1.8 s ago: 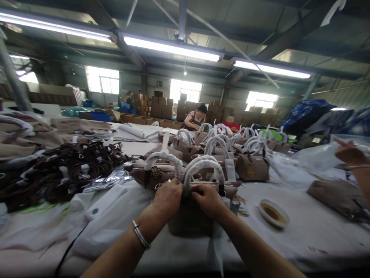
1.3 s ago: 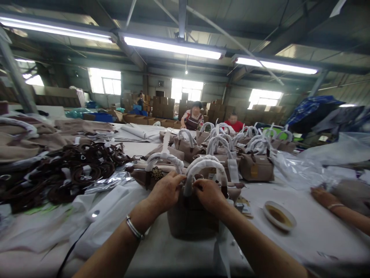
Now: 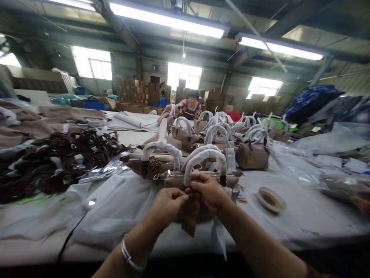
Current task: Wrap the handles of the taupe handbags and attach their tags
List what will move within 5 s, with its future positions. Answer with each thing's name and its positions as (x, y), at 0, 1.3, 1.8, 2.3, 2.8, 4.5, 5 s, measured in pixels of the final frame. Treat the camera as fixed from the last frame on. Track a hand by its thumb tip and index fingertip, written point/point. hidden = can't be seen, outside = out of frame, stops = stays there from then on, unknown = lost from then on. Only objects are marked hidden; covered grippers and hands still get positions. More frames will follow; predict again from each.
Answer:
brown hang tag: (190, 215) (190, 210) (189, 209) (191, 206) (192, 207) (184, 204) (184, 204)
left hand: (189, 197)/(189, 204) (185, 195)/(187, 201) (187, 190)/(187, 200) (190, 192)/(192, 192) (191, 190)/(189, 197) (122, 197)/(127, 192) (116, 194)/(118, 193)
right hand: (189, 184)/(190, 178) (199, 192)/(195, 193) (193, 188)/(191, 193) (193, 186)/(191, 192) (194, 185)/(192, 191) (196, 221)/(191, 210) (131, 211)/(120, 207)

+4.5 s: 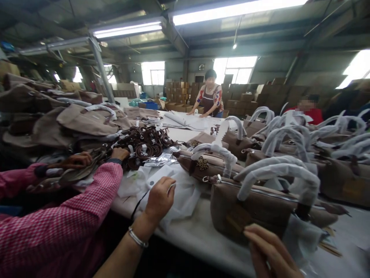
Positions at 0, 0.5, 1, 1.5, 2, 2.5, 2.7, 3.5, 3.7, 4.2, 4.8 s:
taupe handbag with wrapped handles: (266, 212) (266, 212) (266, 212) (266, 212) (266, 212) (266, 212) (266, 212) (269, 203) (271, 204) (275, 208) (277, 217)
small round white sticker: hidden hidden hidden hidden hidden (184, 174) (185, 177) (234, 166) (248, 163) (289, 154) (310, 161)
left hand: (176, 186)/(179, 183) (169, 181)/(170, 181) (165, 177)/(169, 175) (167, 175)/(170, 174) (168, 177)/(169, 175) (181, 183)/(182, 172) (183, 179)/(189, 177) (312, 174)/(298, 161) (316, 175)/(289, 168) (295, 160)/(283, 174) (316, 167)/(304, 166)
right hand: (259, 246)/(254, 229) (181, 201)/(172, 194) (176, 190)/(173, 188) (177, 182)/(176, 182) (177, 183)/(175, 184) (186, 177)/(184, 181) (189, 183)/(187, 178) (294, 184)/(283, 183) (303, 178)/(287, 184) (299, 188)/(291, 184) (323, 173)/(304, 172)

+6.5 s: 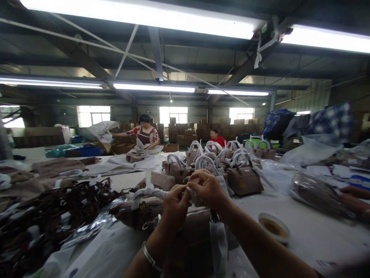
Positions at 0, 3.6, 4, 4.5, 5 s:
taupe handbag with wrapped handles: (195, 233) (259, 188) (264, 192) stops
taupe handbag with wrapped handles: (139, 211) (139, 211) (139, 211) (158, 218) (178, 229)
left hand: (190, 189)/(194, 190) (169, 211)/(174, 205) (149, 193)/(150, 190) (160, 169)/(160, 176) (181, 174)/(171, 178)
right hand: (189, 184)/(189, 185) (254, 185)/(258, 179) (186, 207)/(186, 188) (179, 210)/(179, 212) (212, 213)/(209, 212)

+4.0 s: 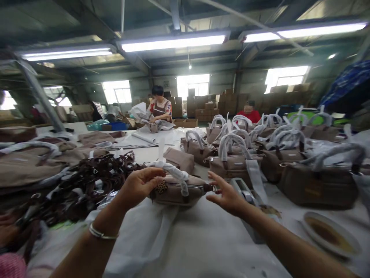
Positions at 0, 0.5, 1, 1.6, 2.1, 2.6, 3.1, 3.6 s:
taupe handbag with wrapped handles: (176, 189) (174, 208) (199, 227) (204, 235) (204, 235) (196, 228) stops
leopard-print flower charm: (161, 187) (161, 187) (161, 187) (161, 187) (193, 206) (225, 225) (232, 241) (235, 247)
left hand: (163, 179)/(164, 174) (175, 153)/(175, 160) (205, 161)/(191, 166) (213, 196)/(214, 185) (213, 203)/(217, 203) (221, 228)/(219, 230) (231, 240)/(235, 243) (234, 242)/(235, 252)
right hand: (208, 195)/(208, 173) (199, 201)/(200, 202) (245, 213)/(241, 209) (233, 219)/(229, 215) (238, 215)/(234, 213) (234, 223)/(237, 215) (238, 238)/(234, 234) (238, 239)/(232, 234)

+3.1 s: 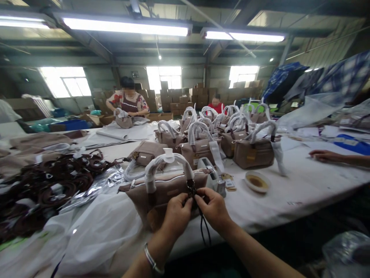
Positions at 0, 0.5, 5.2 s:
leopard-print flower charm: (194, 201) (195, 204) (187, 197)

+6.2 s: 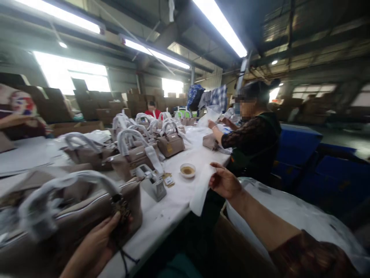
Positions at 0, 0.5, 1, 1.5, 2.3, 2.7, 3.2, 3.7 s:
white wrapping sheet: (202, 188) (139, 215) (132, 236) (144, 231) (121, 251) (109, 253) (111, 251) outside
leopard-print flower charm: (122, 210) (116, 223) (117, 223) (117, 227) (113, 226) (107, 231) (109, 229) (111, 233)
left hand: (122, 220)/(125, 215) (117, 225)/(121, 222) (119, 223)/(123, 220) (118, 227)/(122, 226) (115, 228)/(115, 232) (89, 251)/(78, 249) (87, 258)/(87, 265) (91, 237)/(109, 234)
right hand: (213, 170)/(211, 166) (139, 255)/(124, 266) (145, 214)/(145, 205) (150, 211)/(148, 211) (123, 222)/(116, 229) (110, 231)/(108, 228) (111, 229)/(111, 227) (113, 232)/(114, 232)

